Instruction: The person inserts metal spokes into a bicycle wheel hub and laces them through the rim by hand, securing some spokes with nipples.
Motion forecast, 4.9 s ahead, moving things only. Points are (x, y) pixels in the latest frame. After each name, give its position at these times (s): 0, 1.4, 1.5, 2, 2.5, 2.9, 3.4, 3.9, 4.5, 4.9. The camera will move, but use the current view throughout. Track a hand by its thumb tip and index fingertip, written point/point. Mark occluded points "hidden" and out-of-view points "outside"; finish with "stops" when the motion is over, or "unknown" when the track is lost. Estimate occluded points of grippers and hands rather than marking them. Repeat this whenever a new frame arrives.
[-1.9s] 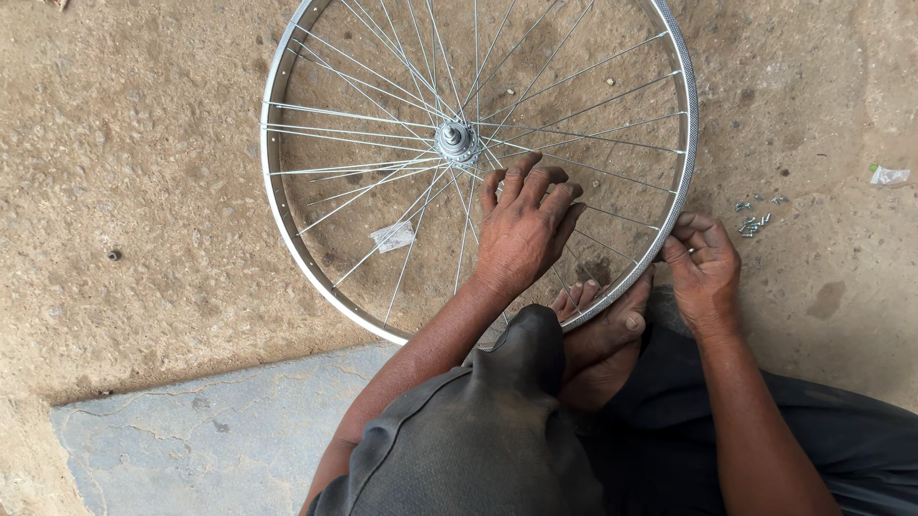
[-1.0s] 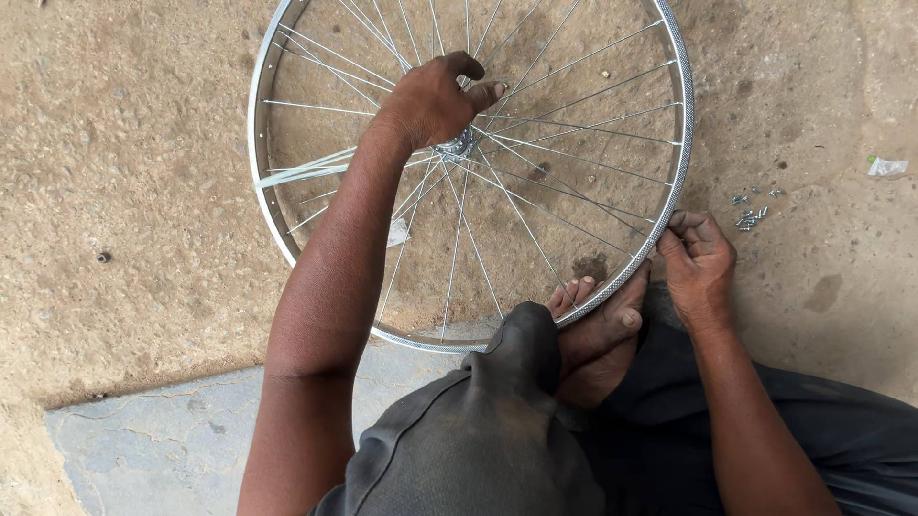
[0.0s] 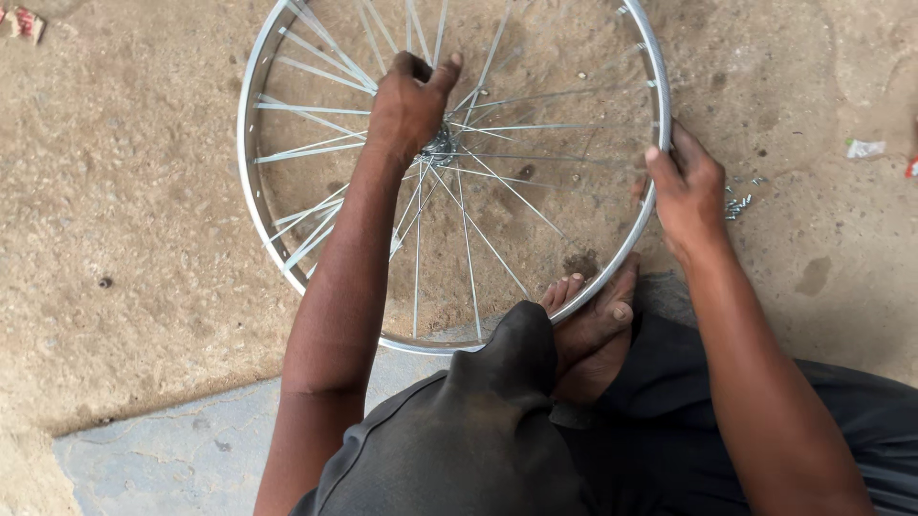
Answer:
left hand: (459, 57)/(427, 76) (616, 215)/(607, 205) (611, 207)/(605, 202) (607, 206)/(608, 196) (609, 202)/(613, 192) (609, 204)/(611, 194) (608, 203)/(608, 194) (590, 230)/(591, 198) (467, 227)/(441, 198) (398, 206)/(396, 198)
right hand: (647, 149)/(656, 121) (672, 208)/(671, 198) (670, 211)/(672, 202) (658, 208)/(665, 198) (658, 208)/(665, 198) (660, 207)/(664, 198) (656, 206)/(658, 198) (658, 207)/(665, 195) (649, 208)/(655, 199) (650, 210)/(658, 198)

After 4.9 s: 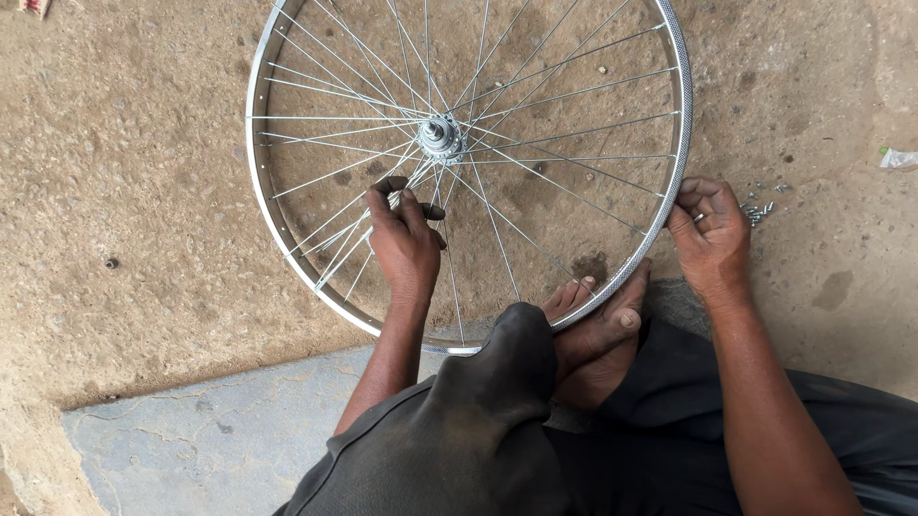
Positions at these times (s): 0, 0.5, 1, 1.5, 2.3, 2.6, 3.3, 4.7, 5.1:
silver spoked bicycle wheel: (466, 130) (467, 129) (467, 129) (469, 131) (464, 126) (455, 128) (458, 106) (451, 122) (450, 122)
left hand: (407, 193)/(405, 185) (501, 219)/(502, 201) (499, 209)/(462, 187) (415, 138)/(384, 119) (420, 82)/(414, 78) (420, 80)/(416, 63) (305, 85)/(282, 92) (567, 198)/(558, 132) (590, 155)/(559, 147)
right hand: (668, 203)/(676, 191) (671, 201)/(675, 189) (670, 199)/(674, 191) (668, 200)/(673, 192) (667, 198)/(673, 188) (657, 184)/(662, 154) (674, 81)/(701, 48) (714, 177)/(719, 176) (762, 192)/(767, 192)

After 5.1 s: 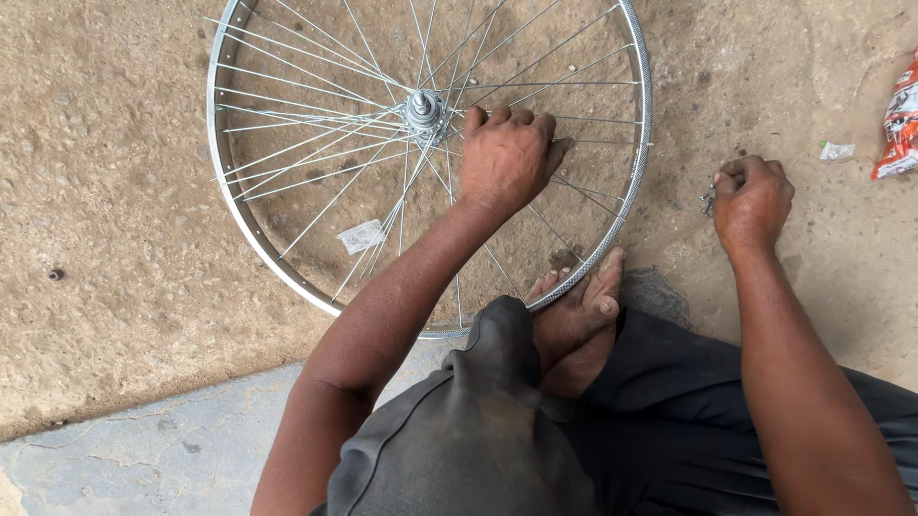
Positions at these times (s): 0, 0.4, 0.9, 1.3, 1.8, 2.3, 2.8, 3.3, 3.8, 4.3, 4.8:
silver spoked bicycle wheel: (429, 115) (432, 113) (437, 111) (444, 107) (441, 107) (440, 105) (439, 104) (435, 101) (434, 115) (431, 126) (443, 129)
left hand: (567, 144)/(537, 138) (565, 157)/(538, 149) (439, 174)/(412, 151) (475, 171)/(456, 158) (461, 128)/(462, 132) (457, 127)/(459, 126) (469, 120)/(468, 125) (454, 133)/(456, 128) (413, 147)/(426, 144) (411, 176)/(416, 167) (410, 184)/(417, 163)
right hand: (724, 180)/(729, 180) (668, 177)/(670, 162) (577, 201)/(592, 189) (542, 208)/(553, 195) (524, 266)/(527, 258) (572, 186)/(584, 173) (581, 167)/(592, 154) (590, 155)/(598, 143) (567, 253)/(560, 235) (480, 319)/(491, 306) (535, 256)/(542, 243)

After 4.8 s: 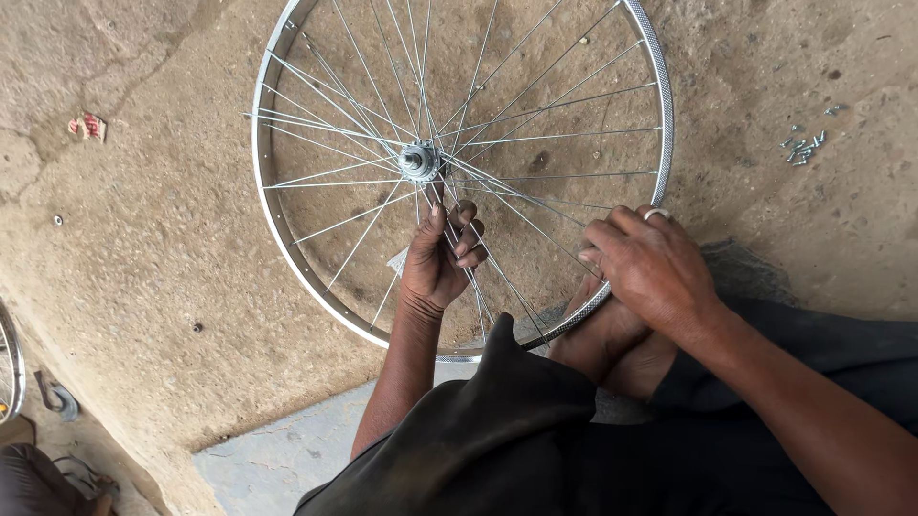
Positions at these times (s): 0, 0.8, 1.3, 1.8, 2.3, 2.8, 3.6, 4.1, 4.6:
silver spoked bicycle wheel: (459, 148) (458, 151) (463, 153) (463, 151) (467, 148) (469, 148) (466, 149) (472, 110) (461, 112)
left hand: (436, 211)/(445, 184) (435, 212)/(441, 192) (464, 233)/(474, 208) (472, 246)/(483, 247) (394, 235)/(368, 224) (402, 218)/(392, 204) (452, 178)/(401, 148) (427, 50)/(419, 33) (453, 67)/(442, 80)
right hand: (583, 257)/(592, 239) (573, 282)/(577, 258) (561, 298)/(562, 265) (559, 297)/(560, 266) (565, 297)/(567, 264) (566, 295)/(569, 267) (642, 183)/(657, 179) (653, 75)/(668, 71) (707, 5)/(707, 1)

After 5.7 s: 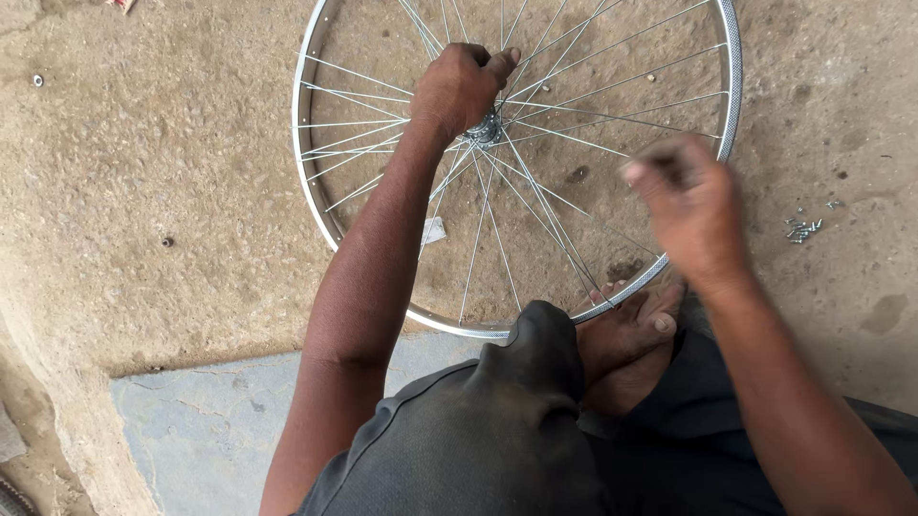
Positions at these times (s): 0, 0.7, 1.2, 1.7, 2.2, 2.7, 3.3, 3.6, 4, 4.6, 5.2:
silver spoked bicycle wheel: (514, 113) (508, 123) (502, 122) (495, 115) (492, 114) (506, 103) (515, 101) stops
left hand: (513, 55)/(490, 85) (500, 50)/(479, 65) (492, 43)/(476, 63) (639, 184)/(627, 164) (641, 223)/(622, 198) (654, 209)/(626, 198) (648, 222)/(617, 216) (649, 219)/(617, 213) (651, 218)/(618, 212) (651, 216)/(622, 205) (650, 214)/(624, 200)
right hand: (629, 175)/(640, 177) (587, 181)/(603, 176) (559, 249)/(579, 236) (570, 249)/(580, 222) (751, 210)/(756, 207) (714, 224)/(718, 215) (714, 226)/(722, 220) (712, 224)/(723, 218) stops

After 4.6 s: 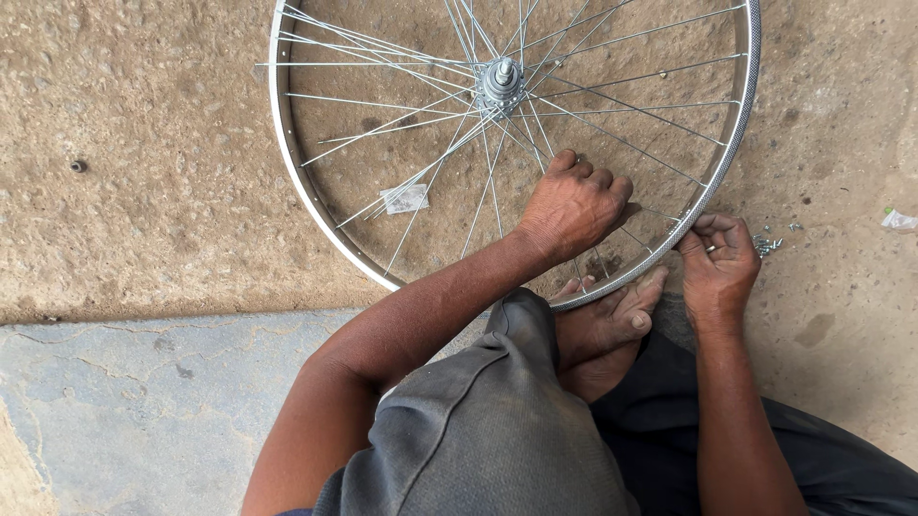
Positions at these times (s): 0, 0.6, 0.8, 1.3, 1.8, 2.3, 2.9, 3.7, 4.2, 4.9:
silver spoked bicycle wheel: (514, 69) (512, 73) (513, 70) (513, 74) (513, 73) (515, 72) (508, 77) (497, 82) (507, 75) (506, 76)
left hand: (635, 212)/(606, 197) (634, 211)/(609, 193) (635, 211)/(610, 193) (637, 209)/(613, 191) (637, 209)/(612, 191) (640, 207)/(612, 190) (645, 230)/(631, 203) (637, 242)/(636, 238) (627, 234)/(651, 235) (631, 233)/(651, 236)
right hand: (681, 225)/(696, 218) (682, 229)/(696, 218) (683, 229)/(695, 220) (682, 231)/(695, 220) (683, 229)/(695, 217) (695, 225)/(707, 215) (754, 250)/(761, 246) (674, 258)/(678, 248) (662, 252)/(667, 244) (657, 253)/(664, 246)

